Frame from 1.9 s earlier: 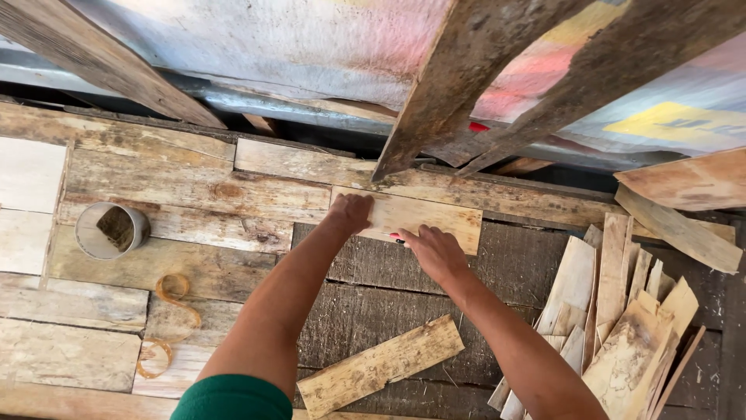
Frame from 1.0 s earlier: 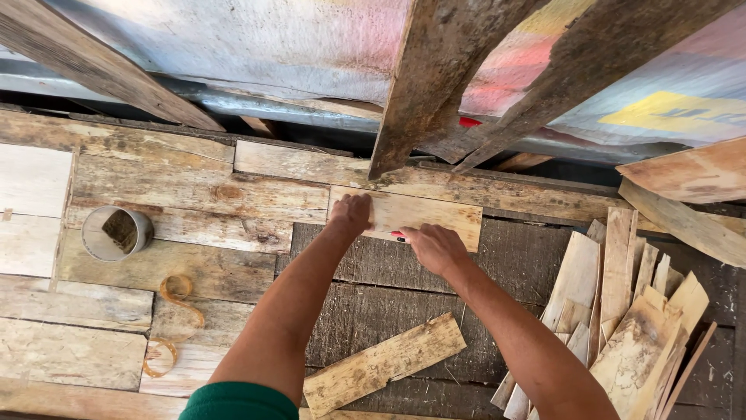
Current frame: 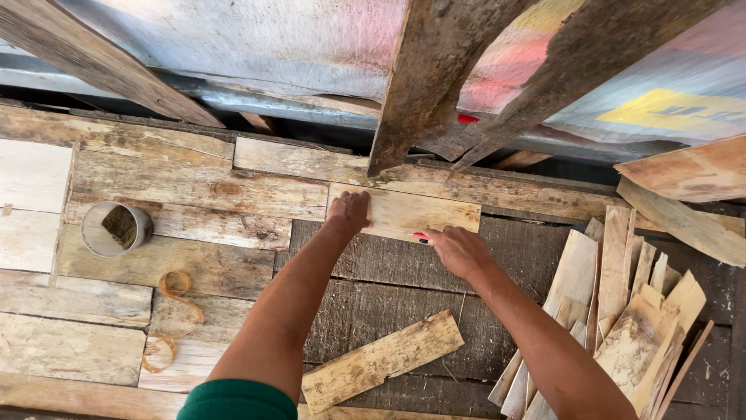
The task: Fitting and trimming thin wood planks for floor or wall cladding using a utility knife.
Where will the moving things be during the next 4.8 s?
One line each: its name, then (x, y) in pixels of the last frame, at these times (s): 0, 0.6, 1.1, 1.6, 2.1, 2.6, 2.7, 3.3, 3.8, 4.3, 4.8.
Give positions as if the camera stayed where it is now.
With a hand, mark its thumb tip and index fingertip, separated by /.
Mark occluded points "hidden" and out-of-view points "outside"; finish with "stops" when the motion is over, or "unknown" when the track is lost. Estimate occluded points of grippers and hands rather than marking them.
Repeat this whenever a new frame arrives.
red utility knife: (423, 238) (455, 243) (462, 244) (458, 241) (464, 242) (484, 246) (488, 245) (501, 268) (478, 279) (502, 298) (502, 298)
left hand: (371, 227)/(362, 201) (371, 227)/(363, 202) (363, 236)/(377, 213) (423, 265)/(421, 229) (421, 265)/(421, 230) (421, 266)/(422, 229) (422, 266)/(422, 229) (423, 264)/(423, 229) (404, 247)/(409, 226) (388, 243)/(407, 229) (389, 242)/(402, 235)
right hand: (436, 244)/(426, 231) (466, 251)/(457, 236) (472, 246)/(462, 239) (465, 240)/(455, 235) (467, 242)/(457, 237) (489, 248)/(478, 239) (493, 249)/(481, 239) (504, 265)/(498, 267) (465, 259)/(468, 256) (426, 249)/(431, 236) (429, 244)/(430, 238)

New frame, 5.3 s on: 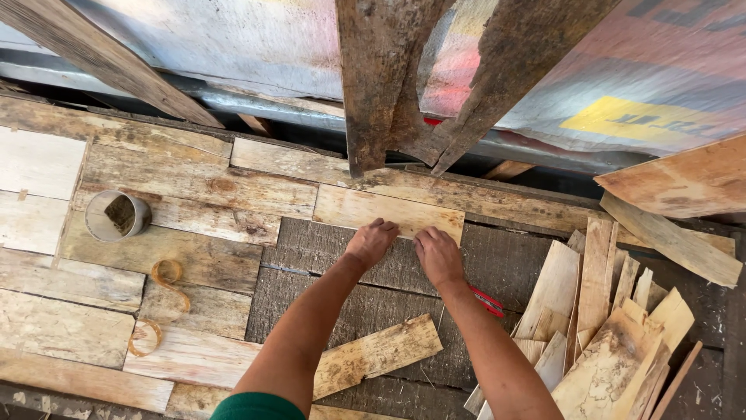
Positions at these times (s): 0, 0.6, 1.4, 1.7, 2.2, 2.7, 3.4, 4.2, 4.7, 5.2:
red utility knife: (484, 301) (484, 301) (484, 301) (484, 301) (484, 301) (484, 301) (475, 307) (402, 250) (387, 228) (394, 244)
short pale wood plank: (389, 216) (390, 216) (391, 213) (392, 214) (391, 214) (388, 208) (393, 207) (397, 212) (396, 210) (401, 232)
thin narrow wood strip: hidden (389, 242) (387, 249) (387, 250) (384, 255) (379, 265) (372, 278) (364, 297) (362, 291) (353, 308)
left hand: (382, 240)/(397, 231) (394, 249)/(393, 242) (394, 255)/(389, 250) (380, 236)/(386, 235) (361, 232)/(364, 214) (358, 238)/(363, 210) (368, 266)/(376, 252) (339, 240)/(332, 224) (329, 224)/(322, 222) (332, 231)/(331, 225)
right hand: (415, 243)/(419, 241) (413, 257)/(419, 247) (408, 266)/(416, 256) (408, 266)/(417, 259) (408, 266)/(411, 265) (401, 278)/(405, 276) (472, 309)/(465, 290) (408, 256)/(412, 248) (396, 237)/(400, 223) (401, 252)/(405, 239)

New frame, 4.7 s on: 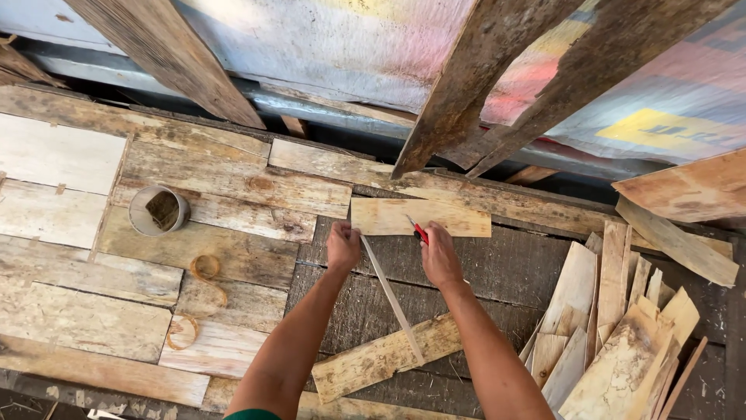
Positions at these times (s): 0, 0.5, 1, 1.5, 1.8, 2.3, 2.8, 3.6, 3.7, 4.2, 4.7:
red utility knife: (421, 233) (429, 248) (424, 245) (405, 247) (382, 248) (373, 248) (371, 248) (370, 249) (370, 249) (373, 249) (392, 253)
short pale wood plank: (421, 217) (424, 238) (428, 237) stops
thin narrow wood strip: (389, 294) (380, 310) (421, 276) (419, 271) (421, 277) stops
left hand: (356, 229)/(348, 227) (358, 236)/(356, 231) (366, 233)/(360, 233) (366, 224)/(365, 227) (367, 232)/(369, 225) (365, 238)/(369, 226) (365, 238)/(368, 226) (362, 240)/(368, 221) stops
right hand: (422, 243)/(427, 230) (428, 257)/(432, 245) (425, 254)/(428, 245) (413, 254)/(411, 243) (393, 252)/(383, 239) (389, 255)/(372, 240) (390, 256)/(370, 240) (395, 258)/(368, 240) (395, 257)/(368, 239) (397, 255)/(373, 240) (416, 259)/(392, 243)

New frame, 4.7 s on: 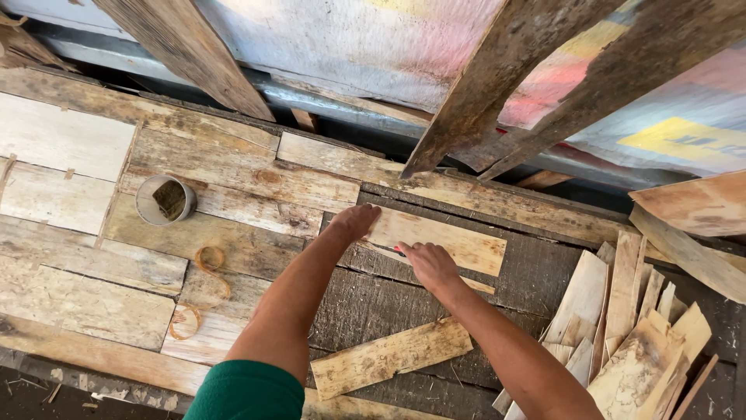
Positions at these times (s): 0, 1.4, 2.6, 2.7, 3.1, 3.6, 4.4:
red utility knife: (400, 250) (411, 298) stops
short pale wood plank: (437, 240) (433, 238) (428, 239) (428, 239) (428, 222) (425, 216) (424, 214)
thin narrow wood strip: (424, 267) (442, 230) hidden hidden hidden hidden hidden
left hand: (365, 233)/(374, 213) (375, 220)/(374, 216) (344, 222)/(339, 200) (347, 219)/(342, 198) (347, 216)/(343, 197) (354, 219)/(349, 201) (355, 216)/(351, 199)
right hand: (425, 257)/(400, 240) (448, 234)/(451, 232) (404, 260)/(411, 221) (405, 259)/(411, 221) (405, 240)/(411, 205) (401, 234)/(407, 202) (450, 236)/(489, 224)

